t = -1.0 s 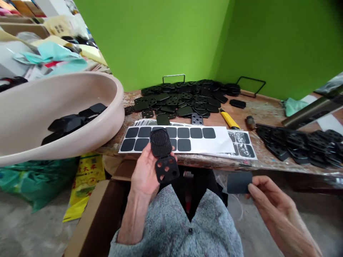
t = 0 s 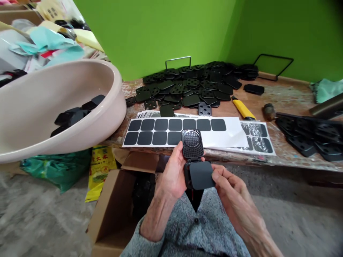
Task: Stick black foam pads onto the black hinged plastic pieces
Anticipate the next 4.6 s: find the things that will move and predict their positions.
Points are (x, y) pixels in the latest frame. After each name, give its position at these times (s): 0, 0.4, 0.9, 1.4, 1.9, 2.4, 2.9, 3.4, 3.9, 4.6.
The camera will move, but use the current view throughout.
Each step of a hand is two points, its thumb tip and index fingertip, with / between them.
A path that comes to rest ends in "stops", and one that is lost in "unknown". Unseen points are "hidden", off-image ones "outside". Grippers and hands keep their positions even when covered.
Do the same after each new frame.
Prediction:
black hinged plastic piece: (195, 159) (193, 160) (192, 160) (191, 159) (185, 157) (191, 155) (192, 154) (192, 155) (190, 154) (189, 154)
black foam pad: (202, 176) (195, 176) (189, 173) (189, 172) (194, 185) (191, 170) (191, 168) (190, 168) stops
right hand: (216, 172)/(213, 181) (209, 173)/(207, 183) (204, 170)/(203, 180) (203, 170)/(203, 178) (206, 183)/(207, 191) (206, 168)/(206, 176) (206, 167)/(202, 172) (204, 166)/(205, 175) (202, 166)/(202, 173) (201, 164)/(202, 171)

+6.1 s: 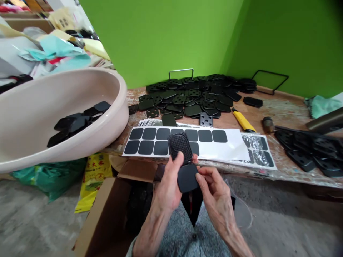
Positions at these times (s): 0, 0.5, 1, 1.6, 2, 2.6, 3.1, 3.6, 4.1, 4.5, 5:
black hinged plastic piece: (184, 162) (139, 147) (78, 127) stops
black foam pad: (188, 178) (133, 158) (51, 128) hidden hidden hidden hidden hidden hidden hidden hidden
black foam pad: (219, 136) (219, 136) (219, 136) (219, 136) (222, 133) (223, 137) (248, 141) (220, 139) (201, 154) (195, 155) hidden
white backing sheet of foam pads: (184, 143) (184, 143) (184, 143) (178, 141) (180, 140) (178, 138) (177, 147) (176, 142) (181, 144) stops
right hand: (198, 176)/(200, 171) (218, 135)/(216, 127) (219, 128)/(216, 130) (239, 123)/(235, 126) (225, 131)/(222, 128) (225, 134)/(220, 133) (261, 141)/(255, 144) (232, 146)/(226, 144) (206, 149)/(201, 143) (199, 151)/(196, 152) (198, 193)/(196, 195)

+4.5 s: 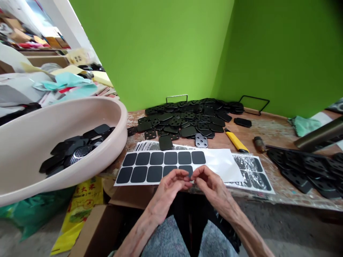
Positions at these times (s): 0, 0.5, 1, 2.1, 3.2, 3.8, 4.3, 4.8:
black foam pad: (192, 180) hidden hidden (186, 199) (208, 163) (207, 159) (195, 176) (196, 182)
black hinged plastic piece: (166, 139) (166, 139) (166, 139) (166, 139) (156, 142) (179, 184) (171, 208) (170, 210)
left hand: (188, 180)/(191, 174) (171, 223)/(172, 221) (124, 189)/(128, 190) (182, 199)/(185, 199) (152, 137)/(152, 138) (160, 177)/(171, 180) (164, 194)/(171, 193) (165, 198)/(172, 192)
right hand: (196, 176)/(193, 177) (198, 224)/(197, 226) (188, 229)/(192, 233) (196, 201)/(196, 207) (220, 172)/(216, 167) (205, 186)/(212, 170) (188, 213)/(197, 190) (186, 223)/(197, 200)

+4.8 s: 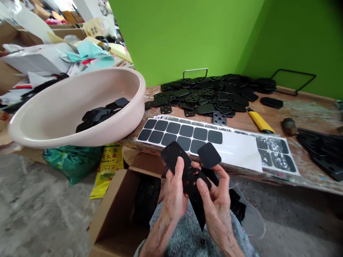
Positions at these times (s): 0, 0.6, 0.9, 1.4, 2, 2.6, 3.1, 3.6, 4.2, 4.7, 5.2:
black foam pad: (210, 155) (208, 155) (216, 169) (214, 193) (204, 192) (196, 188) (195, 188) stops
left hand: (181, 159)/(187, 157) (184, 158)/(188, 155) (168, 148)/(189, 148) (174, 149)/(194, 152) (178, 150)/(197, 162) (180, 152)/(200, 158) (180, 153)/(200, 158) (180, 153)/(199, 159) (179, 153)/(198, 159) (179, 154)/(197, 164) (180, 154)/(198, 164)
right hand: (202, 180)/(212, 166) (202, 179)/(210, 165) (227, 178)/(225, 174) (225, 195)/(225, 193) (219, 192)/(218, 201) (210, 185)/(209, 196) (208, 185)/(208, 195) (208, 186)/(207, 194) (207, 185)/(206, 194) stops

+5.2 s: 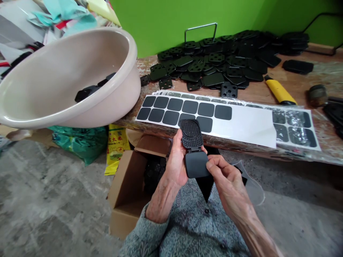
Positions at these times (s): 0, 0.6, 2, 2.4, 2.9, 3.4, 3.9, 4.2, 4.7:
black foam pad: (197, 165) (196, 165) (194, 164) (123, 114) (80, 98) (71, 108) stops
black hinged plastic piece: (193, 149) (193, 149) (188, 149) (111, 94) (81, 85) (79, 101) stops
left hand: (182, 131)/(203, 140) (181, 131)/(200, 138) (177, 133)/(193, 141) (84, 60)/(100, 68) (82, 70)/(76, 77) (204, 112)/(208, 106) (205, 117)/(207, 105) stops
right hand: (209, 162)/(210, 171) (208, 163)/(208, 170) (205, 159)/(198, 162) unknown

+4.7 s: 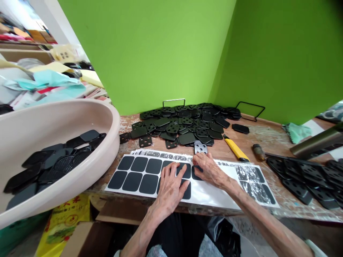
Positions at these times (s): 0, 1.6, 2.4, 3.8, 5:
black foam pad: (198, 172) (222, 163) (205, 164) (215, 200) (195, 203)
black hinged plastic piece: (132, 134) (153, 136) (183, 179) (182, 178) (188, 184)
left hand: (187, 180)/(188, 167) (155, 130)/(156, 129) (182, 168)/(182, 177) (172, 166)/(188, 170) (178, 169)/(193, 171)
right hand: (199, 167)/(194, 167) (229, 183)/(227, 169) (203, 195)/(210, 176) (227, 205)/(228, 200) (208, 197)/(208, 206)

